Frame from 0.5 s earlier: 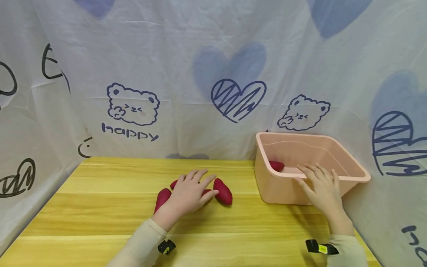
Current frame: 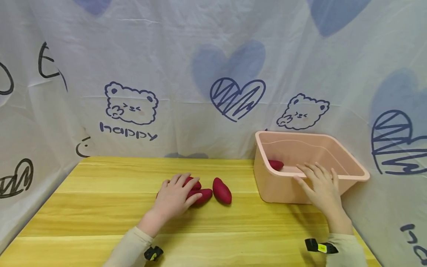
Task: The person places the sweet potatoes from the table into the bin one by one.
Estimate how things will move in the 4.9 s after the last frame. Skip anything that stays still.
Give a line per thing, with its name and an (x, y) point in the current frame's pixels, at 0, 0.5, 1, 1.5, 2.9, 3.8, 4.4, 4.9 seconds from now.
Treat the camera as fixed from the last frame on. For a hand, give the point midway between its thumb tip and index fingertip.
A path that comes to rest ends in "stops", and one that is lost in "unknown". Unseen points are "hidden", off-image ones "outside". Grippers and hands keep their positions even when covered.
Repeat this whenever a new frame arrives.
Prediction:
purple-red sweet potato: (162, 204) (162, 204) (162, 204) (162, 204) (158, 192) (160, 180) (169, 176) (184, 168)
left hand: (200, 184) (187, 184) (179, 186) (175, 190) (169, 183) (170, 175) (179, 172) (191, 165)

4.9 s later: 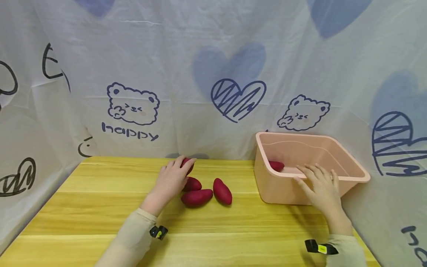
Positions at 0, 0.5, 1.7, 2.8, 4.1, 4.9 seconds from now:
purple-red sweet potato: (184, 168) (203, 161) (235, 151) (263, 144) (288, 143) (289, 148)
left hand: (192, 166) (209, 160) (240, 152) (267, 144) (289, 143) (287, 148)

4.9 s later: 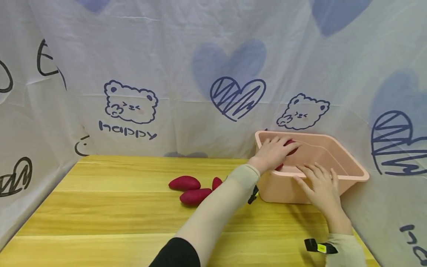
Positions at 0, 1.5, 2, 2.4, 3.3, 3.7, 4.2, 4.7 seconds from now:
left hand: (286, 148) (283, 150) (281, 150) (277, 151) (263, 161) (253, 167) (243, 174) (237, 180)

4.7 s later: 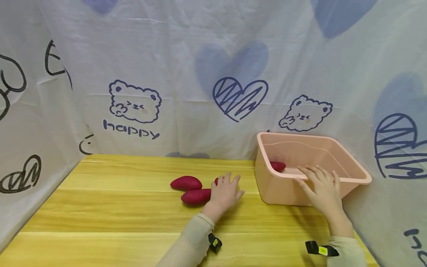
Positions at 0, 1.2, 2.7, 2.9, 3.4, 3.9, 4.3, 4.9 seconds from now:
purple-red sweet potato: (221, 187) (228, 188) (232, 183) (232, 181) (232, 172) (238, 159) (249, 150) (264, 139)
left hand: (239, 181) (235, 189) (238, 183) (238, 180) (236, 172) (242, 161) (252, 152) (267, 143)

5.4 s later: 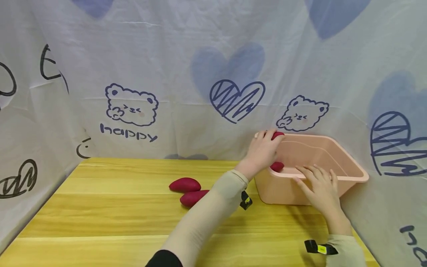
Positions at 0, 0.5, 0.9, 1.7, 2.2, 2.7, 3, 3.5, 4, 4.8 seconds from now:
purple-red sweet potato: (274, 139) (281, 139) (282, 141) (281, 147) (280, 148) (288, 171) stops
left hand: (277, 143) (283, 143) (284, 145) (282, 151) (281, 151) (281, 152) (282, 152) (282, 153) (280, 152) (270, 158)

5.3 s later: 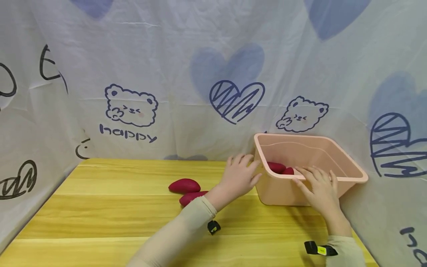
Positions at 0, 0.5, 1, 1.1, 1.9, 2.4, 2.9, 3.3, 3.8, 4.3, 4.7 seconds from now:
purple-red sweet potato: (193, 200) (193, 200) (193, 200) (193, 200) (193, 200) (193, 200) (198, 197) (198, 197) (198, 197) (199, 197) (203, 195)
left hand: (257, 166) (243, 177) (227, 191) (224, 193) (212, 197) (209, 198) (210, 199) (210, 198) stops

